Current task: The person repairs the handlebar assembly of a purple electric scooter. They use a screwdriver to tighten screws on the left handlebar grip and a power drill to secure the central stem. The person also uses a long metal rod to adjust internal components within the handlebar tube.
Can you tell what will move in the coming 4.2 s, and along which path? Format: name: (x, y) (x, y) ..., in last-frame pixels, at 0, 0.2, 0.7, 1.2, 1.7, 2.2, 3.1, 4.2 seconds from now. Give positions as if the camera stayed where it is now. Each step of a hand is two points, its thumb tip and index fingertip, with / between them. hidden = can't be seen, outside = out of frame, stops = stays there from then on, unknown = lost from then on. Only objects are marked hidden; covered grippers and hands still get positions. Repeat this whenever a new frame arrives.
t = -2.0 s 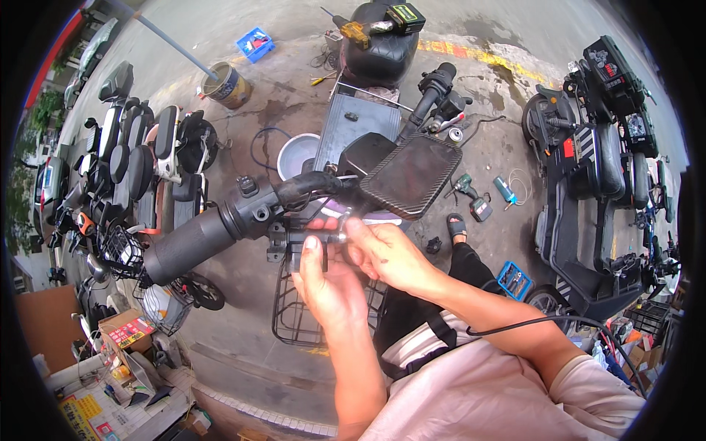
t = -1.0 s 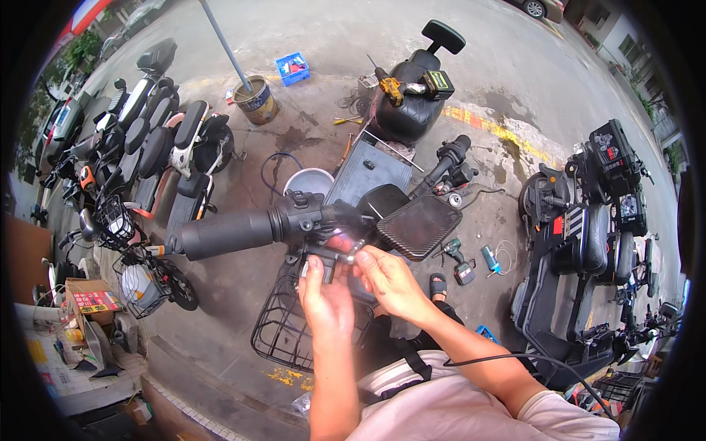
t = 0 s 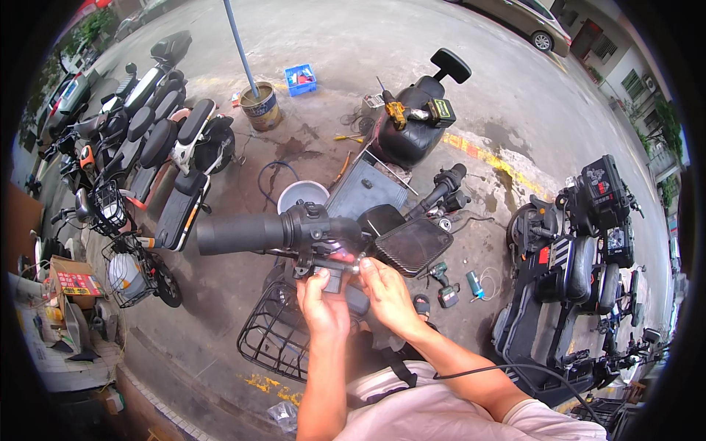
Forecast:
black brake lever with master cylinder: (328, 271) (326, 269) (325, 268) (333, 272) (327, 271) (320, 274) (280, 277) hidden
left hand: (320, 271)/(330, 254) (312, 265)/(321, 250) (314, 265)/(318, 248) (335, 275)/(317, 254) (314, 269)/(323, 254) (310, 274)/(319, 258) (262, 264)/(267, 262) unknown
right hand: (364, 260)/(361, 279) (371, 269)/(368, 282) (367, 298)/(370, 291) (374, 288)/(379, 273) (362, 278)/(361, 272) (358, 270)/(355, 276) (443, 309)/(442, 315) (435, 286)/(434, 284)

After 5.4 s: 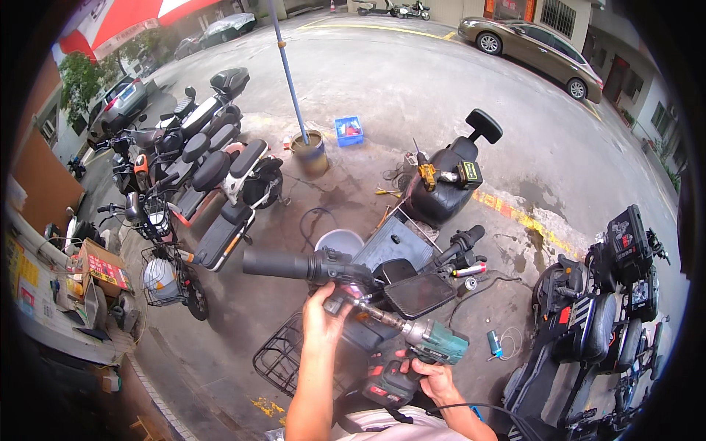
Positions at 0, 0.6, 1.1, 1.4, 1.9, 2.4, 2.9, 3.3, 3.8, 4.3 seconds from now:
black brake lever with master cylinder: (335, 299) (340, 298) (342, 300) (342, 301) (340, 299) (340, 301) (339, 302) (332, 306) (280, 313) hidden
green cordless impact driver: (421, 352) (420, 347) (416, 352) (415, 353) (415, 351) (412, 354) (412, 350) (431, 362) (475, 363) (469, 352)
left hand: (330, 284)/(332, 280) (335, 281)/(341, 278) (337, 283)/(341, 280) (338, 283)/(340, 279) (331, 283)/(339, 279) (335, 286)/(337, 285) (329, 286)/(332, 276) (323, 286)/(332, 280) (271, 295)/(276, 294) (252, 369)/(242, 361)
right hand: (413, 361)/(408, 345) (410, 351)/(406, 344) (405, 357)/(405, 354) (402, 358)/(401, 352) (402, 358)/(400, 348) (402, 360)/(401, 353) (398, 357)/(397, 344) (412, 372)/(415, 357) (455, 374)/(457, 367) (461, 356)/(467, 352)

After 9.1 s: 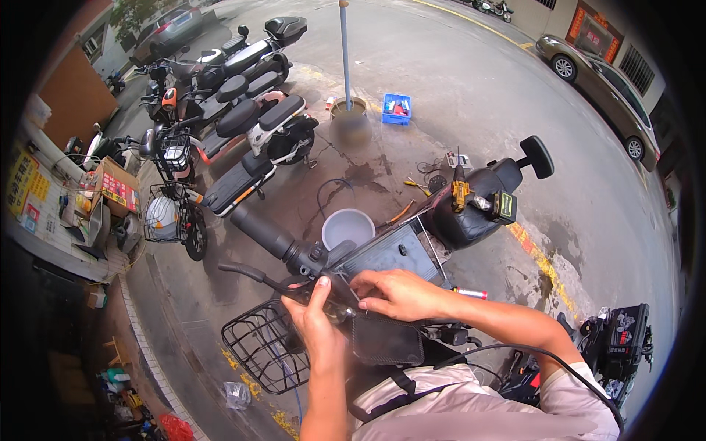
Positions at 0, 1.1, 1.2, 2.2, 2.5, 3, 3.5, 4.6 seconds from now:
black brake lever with master cylinder: (329, 300) (306, 331) (307, 329) (324, 324) (325, 320) (325, 325) (305, 340) (316, 332)
black scooter handlebar with phone holder: (373, 313) (377, 330) (378, 328) stops
left hand: (324, 280)/(304, 279) (301, 313)/(265, 320) (301, 311)/(266, 318) (260, 314)/(274, 309) (257, 303)/(275, 302) (254, 309)/(274, 308) (238, 311)/(255, 312) (246, 306)/(265, 307)
right hand: (365, 305)/(361, 289) (330, 324)/(306, 301) (332, 325)/(307, 301) (356, 319)/(350, 301) (359, 329)/(355, 322) (355, 333)/(351, 327) (424, 254)/(423, 250) (326, 297)/(315, 288)

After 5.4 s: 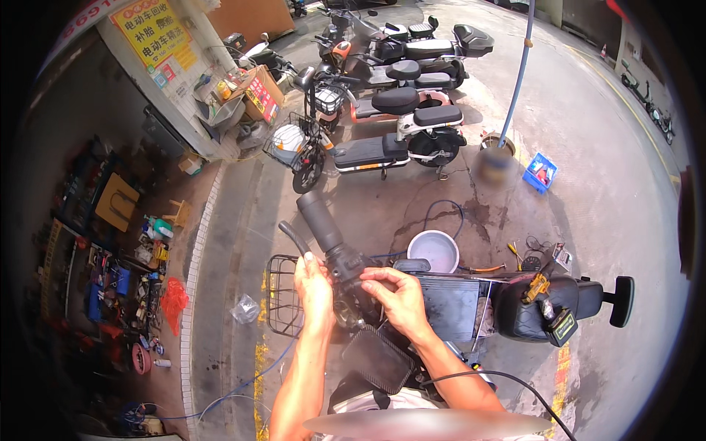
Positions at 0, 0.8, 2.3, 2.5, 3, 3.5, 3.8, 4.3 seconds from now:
black brake lever with master cylinder: (342, 305) (344, 293) (346, 285) stops
left hand: (308, 253)/(322, 265) (337, 274)/(321, 260) (346, 278)/(316, 262) (345, 281)/(314, 264) (346, 277)/(316, 261) stops
right hand: (364, 284)/(365, 277) (371, 279)/(373, 273) (373, 281)/(375, 277) (370, 279)/(374, 278) (375, 278)/(377, 278) (374, 276)/(377, 274) (374, 275)/(378, 274) (376, 272)/(376, 268)

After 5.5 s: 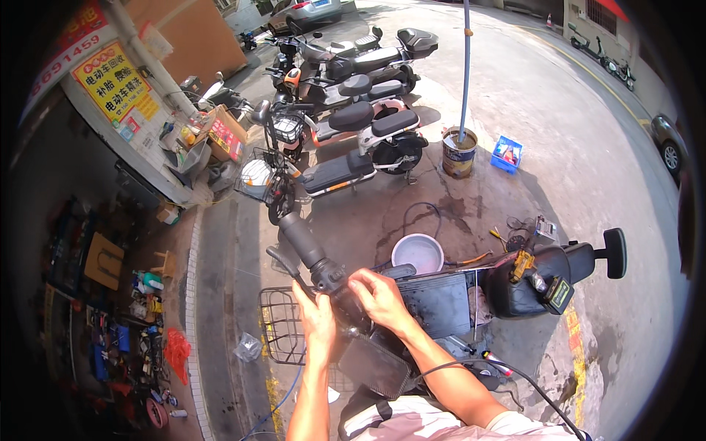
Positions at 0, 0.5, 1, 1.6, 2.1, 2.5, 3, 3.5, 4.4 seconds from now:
black brake lever with master cylinder: (329, 309) (322, 307) (320, 306) (325, 306) (325, 304) (309, 300) (314, 300) (326, 297) (327, 294)
long metal T-handle socket wrench: (477, 300) (477, 300) (477, 300) (477, 300) (477, 300) (476, 299) (477, 269) (422, 253) (415, 243)
right hand: (352, 284)/(353, 281) (349, 286)/(351, 282) (349, 284)/(350, 280) (351, 284)/(353, 282) (345, 292)/(353, 289) (472, 283)/(477, 280) (469, 259)/(468, 257) (467, 221)/(456, 224) (452, 209)/(470, 183)

